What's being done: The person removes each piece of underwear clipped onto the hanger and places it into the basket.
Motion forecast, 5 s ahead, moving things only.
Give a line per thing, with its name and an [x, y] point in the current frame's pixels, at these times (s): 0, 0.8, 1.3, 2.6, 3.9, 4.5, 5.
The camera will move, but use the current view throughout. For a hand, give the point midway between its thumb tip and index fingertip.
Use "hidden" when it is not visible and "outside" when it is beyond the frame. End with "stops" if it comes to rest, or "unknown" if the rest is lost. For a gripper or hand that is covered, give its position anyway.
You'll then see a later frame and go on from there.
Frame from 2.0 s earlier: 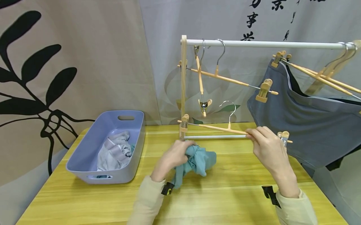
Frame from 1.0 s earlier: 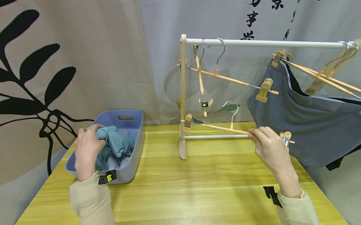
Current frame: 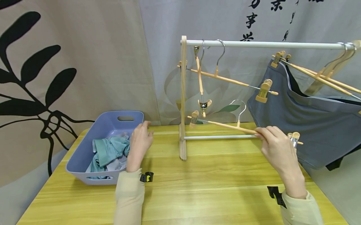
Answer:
wooden clip hanger: [238, 128] [242, 126] [247, 121] [262, 73] [245, 78] [238, 76] [238, 76]
left hand: [149, 127] [181, 109] stops
right hand: [251, 131] [257, 131] [262, 127] [281, 75] [266, 78] [277, 80] [318, 72]

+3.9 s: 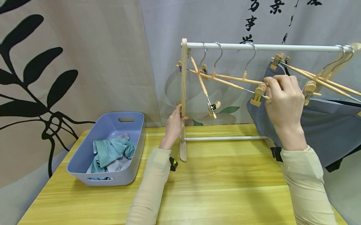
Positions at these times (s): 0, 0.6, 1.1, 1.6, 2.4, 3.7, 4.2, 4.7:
wooden clip hanger: [245, 79] [237, 77] stops
gray-blue underwear: [316, 130] [316, 130] [316, 130] [316, 130] [299, 130] [285, 133] [275, 134] [261, 138]
wooden clip hanger: [316, 79] [316, 79] [316, 79] [319, 80] [317, 80] [307, 87] [296, 89] [279, 95]
right hand: [266, 80] [276, 81] [317, 74] [327, 78] [327, 83] [315, 89] [303, 92] [291, 101]

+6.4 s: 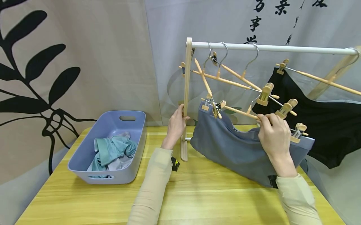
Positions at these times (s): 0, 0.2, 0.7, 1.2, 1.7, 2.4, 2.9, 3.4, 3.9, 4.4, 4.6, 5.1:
gray-blue underwear: [245, 151] [243, 152] [236, 156] [231, 160] [228, 163] [225, 167] [223, 168] [223, 168] [223, 169] [222, 172] [223, 172] [228, 176]
wooden clip hanger: [249, 114] [246, 116] [239, 121] [232, 127] [228, 131] [226, 134] stops
left hand: [185, 110] [184, 110] [183, 110] [180, 110] [179, 117] [179, 127] stops
right hand: [256, 116] [254, 117] [247, 122] [239, 128] [237, 131] [235, 134] [234, 135] [234, 135] stops

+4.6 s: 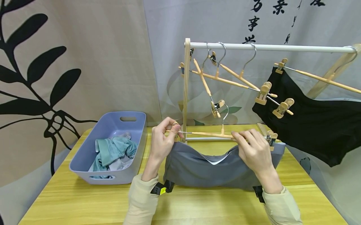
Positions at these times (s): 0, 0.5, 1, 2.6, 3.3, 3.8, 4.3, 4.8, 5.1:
gray-blue underwear: [222, 171] [227, 174] [238, 179] [239, 175] [238, 175] [238, 175] [237, 178] [234, 185] [234, 185]
wooden clip hanger: [223, 134] [222, 134] [223, 134] [208, 137] [206, 138] [206, 137] [206, 137] [205, 137] [208, 137]
left hand: [177, 126] [177, 127] [177, 123] [197, 137] unknown
right hand: [231, 134] [230, 135] [231, 134] [251, 130] [250, 132] [250, 130] [251, 129] [248, 129] [230, 130]

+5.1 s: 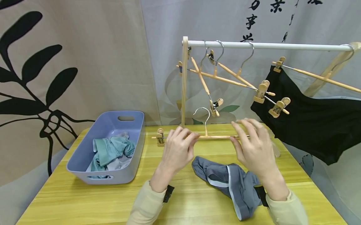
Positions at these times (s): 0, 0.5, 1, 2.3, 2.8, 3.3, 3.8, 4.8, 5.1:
gray-blue underwear: [233, 184] [233, 184] [233, 184] [234, 187] [220, 178] [188, 153] [129, 128] [111, 155] [111, 155]
wooden clip hanger: [206, 136] [210, 139] [217, 136] [228, 130] [232, 129] [233, 129] stops
left hand: [195, 137] [198, 139] [210, 144] [227, 180] [211, 167] [180, 144] [114, 122] [91, 130] [103, 129]
right hand: [228, 129] [220, 140] [226, 137] [238, 132] [242, 132] [243, 132] stops

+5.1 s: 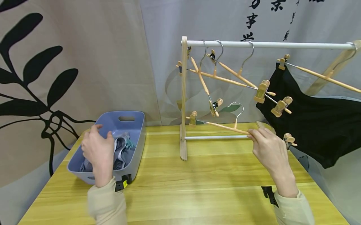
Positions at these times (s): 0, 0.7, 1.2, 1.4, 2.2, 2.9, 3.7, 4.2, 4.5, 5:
wooden clip hanger: [236, 129] [241, 127] [243, 126] [245, 125] [253, 122] [267, 110] [280, 85] [285, 82] [286, 76] [276, 70]
left hand: [103, 129] [159, 117] [180, 107] stops
right hand: [245, 133] [251, 132] [253, 131] [255, 130] [263, 126] [282, 114] [297, 87] [304, 83] [305, 78] [292, 71]

